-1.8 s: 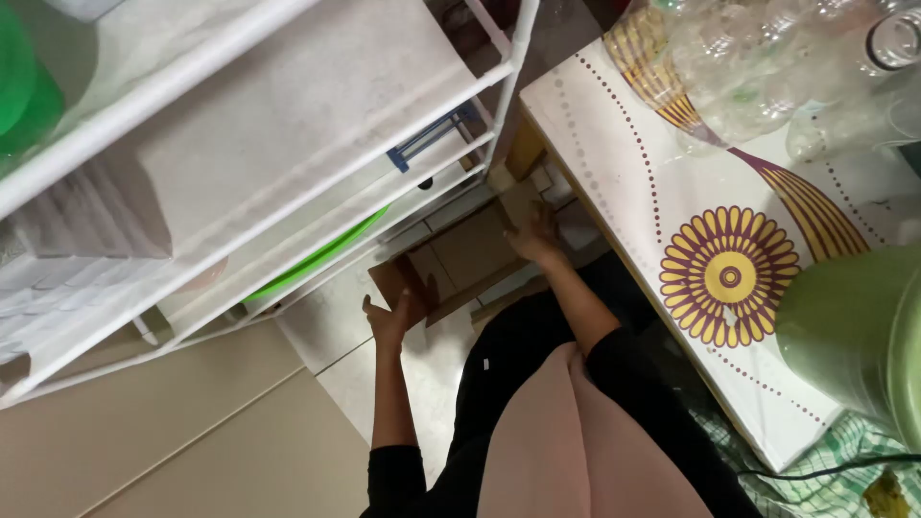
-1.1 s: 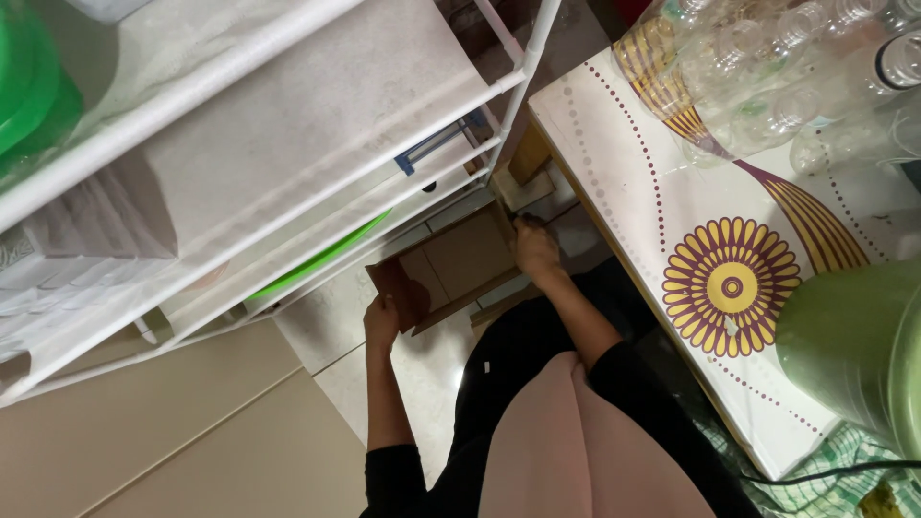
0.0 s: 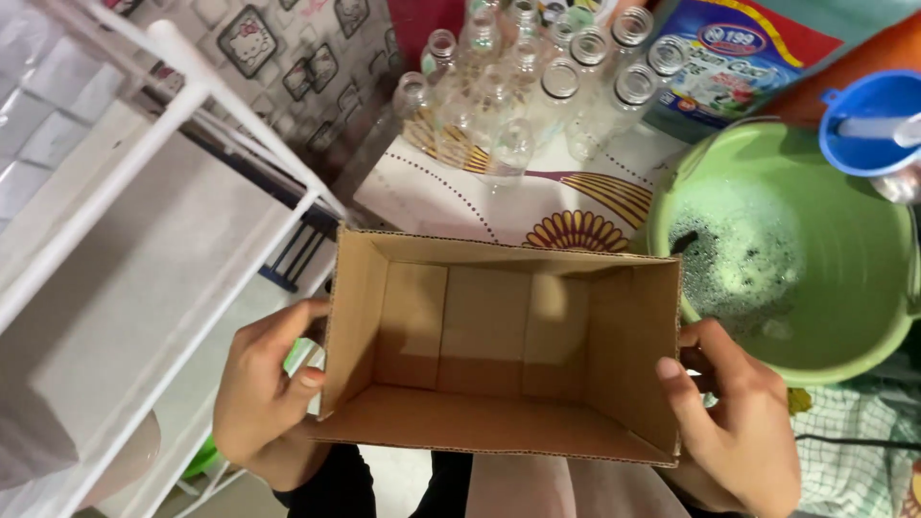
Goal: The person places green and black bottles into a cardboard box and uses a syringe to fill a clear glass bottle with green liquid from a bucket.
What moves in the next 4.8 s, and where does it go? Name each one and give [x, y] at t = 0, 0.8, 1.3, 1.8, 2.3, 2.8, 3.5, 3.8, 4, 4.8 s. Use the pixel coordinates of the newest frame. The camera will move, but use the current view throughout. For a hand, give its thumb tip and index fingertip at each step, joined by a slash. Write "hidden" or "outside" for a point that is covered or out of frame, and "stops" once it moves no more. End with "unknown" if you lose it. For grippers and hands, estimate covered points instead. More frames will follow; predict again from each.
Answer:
open brown cardboard box: [497, 345] [683, 431] [777, 477] outside outside outside outside outside outside outside
left hand: [312, 377]/[342, 313] [546, 405]/[561, 294] [646, 374]/[646, 318] [691, 367]/[694, 334] outside outside outside outside outside outside
right hand: [671, 364]/[680, 367] [737, 464]/[719, 457] outside outside outside outside outside outside outside outside

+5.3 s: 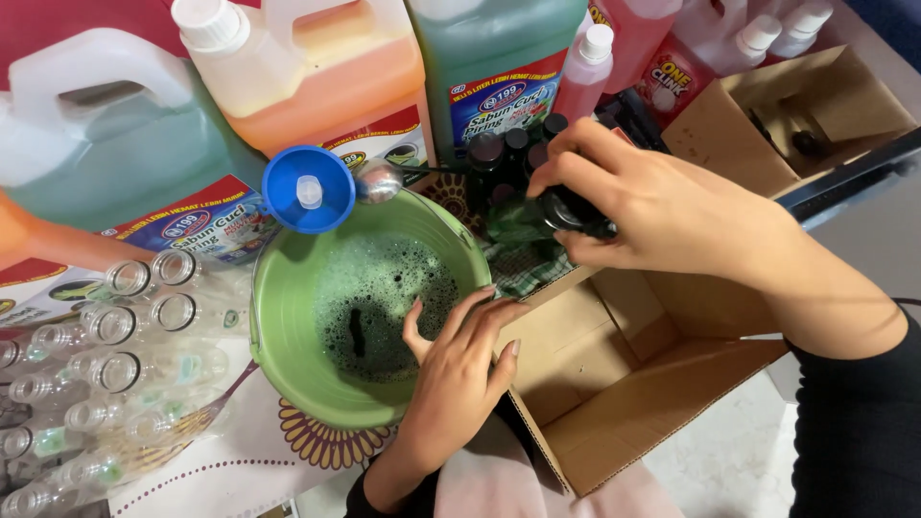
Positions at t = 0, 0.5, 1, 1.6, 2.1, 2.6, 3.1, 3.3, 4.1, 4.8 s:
open brown cardboard box: [626, 363] [624, 370] [635, 361] [640, 358] [642, 359] [627, 354] [621, 343] [623, 347] [628, 365] [634, 371]
green bottle with black cap: [540, 216] [627, 311] [529, 351] [523, 352] [525, 348] [520, 352] stops
green bottle with black cap: [537, 175] [537, 175] [537, 175] [537, 175] [537, 175] [537, 175] [535, 187] [535, 187] [566, 161] [635, 286]
left hand: [513, 345]/[529, 314] [492, 347]/[529, 311] [490, 347]/[517, 312] [505, 368]/[525, 306] [532, 375]/[534, 312] stops
right hand: [566, 230]/[536, 185] [667, 332]/[631, 284] [557, 348]/[524, 344] [589, 344]/[519, 320] [545, 367]/[541, 314] [548, 191]/[545, 161] [549, 195]/[529, 154] [551, 183]/[536, 159] [573, 174]/[570, 114] [669, 305]/[649, 248]

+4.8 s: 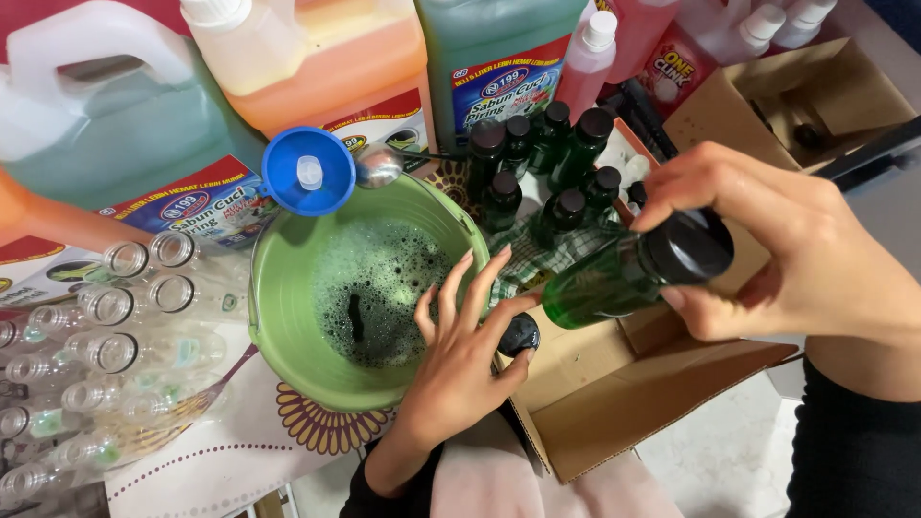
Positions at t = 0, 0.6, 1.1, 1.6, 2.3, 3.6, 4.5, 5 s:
open brown cardboard box: [630, 353] [632, 339] [627, 338] [625, 332] [632, 340] [630, 350] [634, 348] [639, 339]
green bottle with black cap: [517, 337] [516, 336] [518, 336] hidden hidden hidden [532, 361] [534, 337]
green bottle with black cap: [633, 269] [552, 384] [538, 379] [545, 385] [540, 377] [548, 394] [550, 391] [557, 371]
small yellow-green scrubbing sponge: hidden hidden hidden hidden hidden [544, 279] [498, 259] hidden
left hand: [522, 356]/[534, 311] [522, 352]/[540, 295] [513, 356]/[539, 295] [544, 396]/[566, 310] [547, 394]/[559, 314] [548, 419]/[560, 331] [545, 405]/[555, 317] [556, 377]/[547, 283]
right hand: [666, 281]/[647, 223] [596, 400]/[570, 382] [551, 413]/[556, 359] [543, 436]/[564, 335] [595, 219]/[589, 228] [563, 278]/[548, 281] [526, 254]/[489, 258] [611, 179]/[586, 201]

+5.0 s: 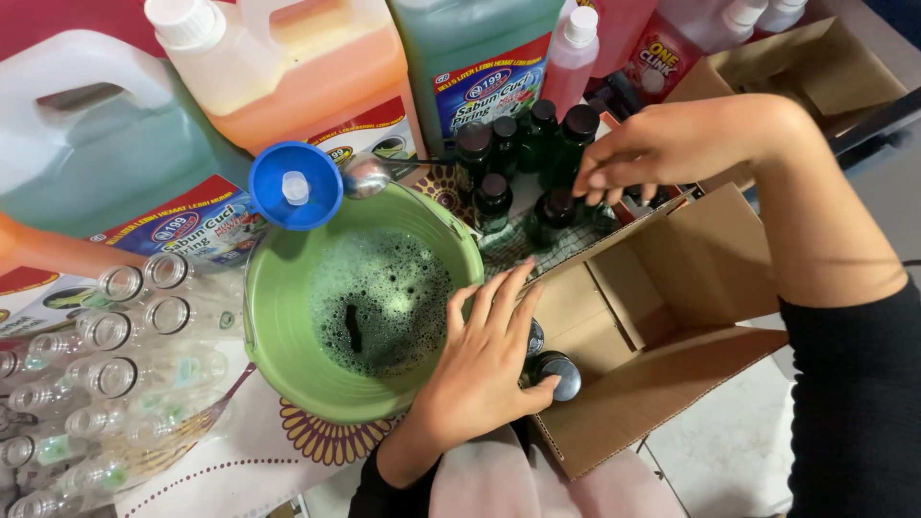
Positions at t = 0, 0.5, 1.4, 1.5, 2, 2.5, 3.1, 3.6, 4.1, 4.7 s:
open brown cardboard box: [636, 338] [635, 328] [640, 319] [638, 318] [638, 327] [636, 329] stops
green bottle with black cap: [531, 341] [526, 340] [523, 320] [519, 318] [527, 323] [524, 326] [529, 326] [526, 324] [521, 322] hidden
green bottle with black cap: [492, 201] [492, 201] [492, 201] [492, 201] [492, 195] [500, 198] [519, 194] [613, 247] [601, 383] [585, 377]
left hand: [555, 380]/[541, 286] [549, 379]/[535, 287] [564, 375]/[585, 378] [568, 383]/[579, 371] [556, 379]/[576, 351] [556, 400]/[554, 370] [571, 387]/[577, 366] [567, 378]/[560, 352] [557, 381]/[557, 343] [561, 395]/[552, 371]
right hand: [599, 178]/[575, 201] [824, 165]/[761, 169] [540, 158]/[493, 160] [526, 172]/[496, 161] [509, 208]/[487, 173] [511, 208]/[498, 179] [522, 200]/[528, 163] [647, 262]/[642, 204] [626, 408]/[624, 367] [602, 388]/[586, 358]

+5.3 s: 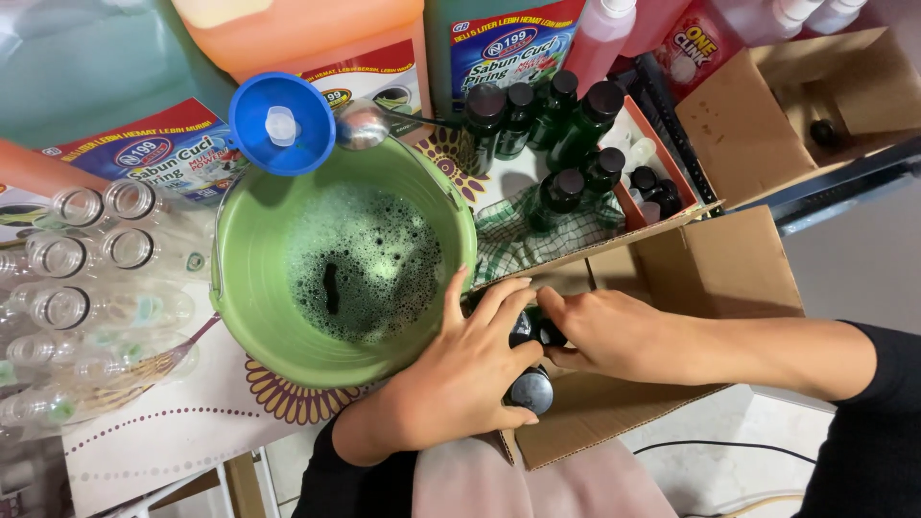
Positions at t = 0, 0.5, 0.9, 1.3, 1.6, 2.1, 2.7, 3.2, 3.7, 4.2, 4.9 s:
green bottle with black cap: [528, 388] [539, 410] [534, 399] stops
green bottle with black cap: [538, 328] [537, 340] [531, 345] [533, 347] [535, 350] [531, 344] stops
green bottle with black cap: [589, 122] [589, 122] [589, 122] [589, 122] [589, 122] [589, 122] [581, 121] [589, 115] [703, 106] [627, 313] [539, 296]
left hand: [532, 422]/[523, 363] [555, 428]/[532, 378] [520, 339]/[532, 328] [534, 350]/[542, 328] [518, 356]/[547, 361] [520, 369]/[539, 357] [530, 373]/[540, 355] [533, 376]/[546, 357] [539, 378]/[550, 359] [540, 377]/[547, 365] [562, 355]/[561, 325]
right hand: [548, 351]/[558, 317] [553, 367]/[559, 339] [520, 370]/[544, 346] [524, 374]/[541, 347] [547, 374]/[551, 344] [590, 298]/[596, 276] [597, 133]/[582, 85] [603, 123]/[588, 78] [765, 98]/[796, 25] [643, 337]/[624, 289] [622, 288]/[562, 283]

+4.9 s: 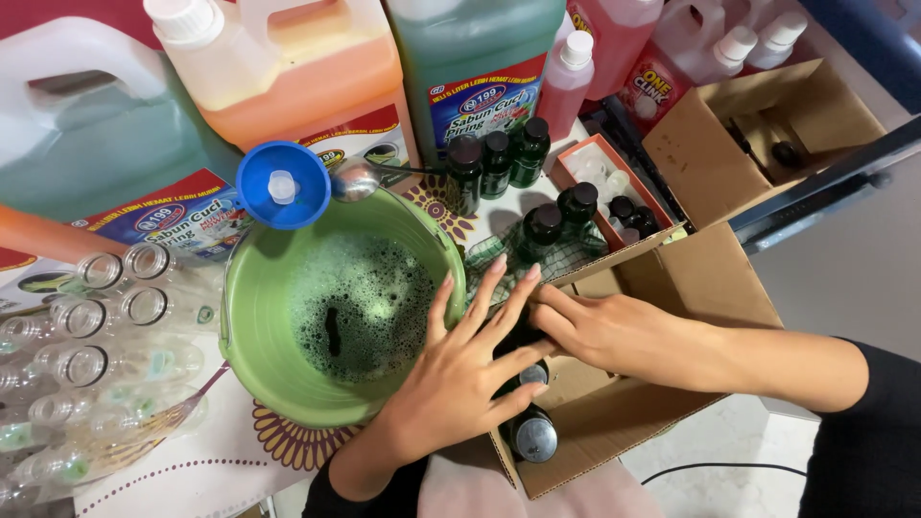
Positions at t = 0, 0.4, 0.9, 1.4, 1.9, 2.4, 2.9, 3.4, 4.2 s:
open brown cardboard box: [612, 360] [614, 356] [625, 333] [623, 336] [623, 339] [616, 363] stops
green bottle with black cap: [525, 328] [541, 321] [546, 311] [545, 312] [544, 314] [541, 321] [542, 323] [540, 323] [548, 328]
green bottle with black cap: [463, 174] [463, 174] [468, 162] [467, 165] [483, 184] [585, 215] [601, 346] [580, 404] [577, 417]
left hand: [547, 382]/[546, 354] [549, 379]/[561, 332] [538, 356]/[553, 321] [535, 359]/[552, 324] [534, 360]/[554, 328] [533, 361]/[555, 329] [532, 356]/[557, 332] [531, 358]/[552, 330] [593, 441]/[563, 322]
right hand: [603, 315]/[547, 315] [547, 271]/[556, 254] [496, 182]/[461, 125] [478, 185]/[462, 149] [490, 196]/[473, 151] [602, 214]/[600, 143] [616, 357]/[589, 317] [610, 433]/[580, 396] [582, 419]/[622, 371]

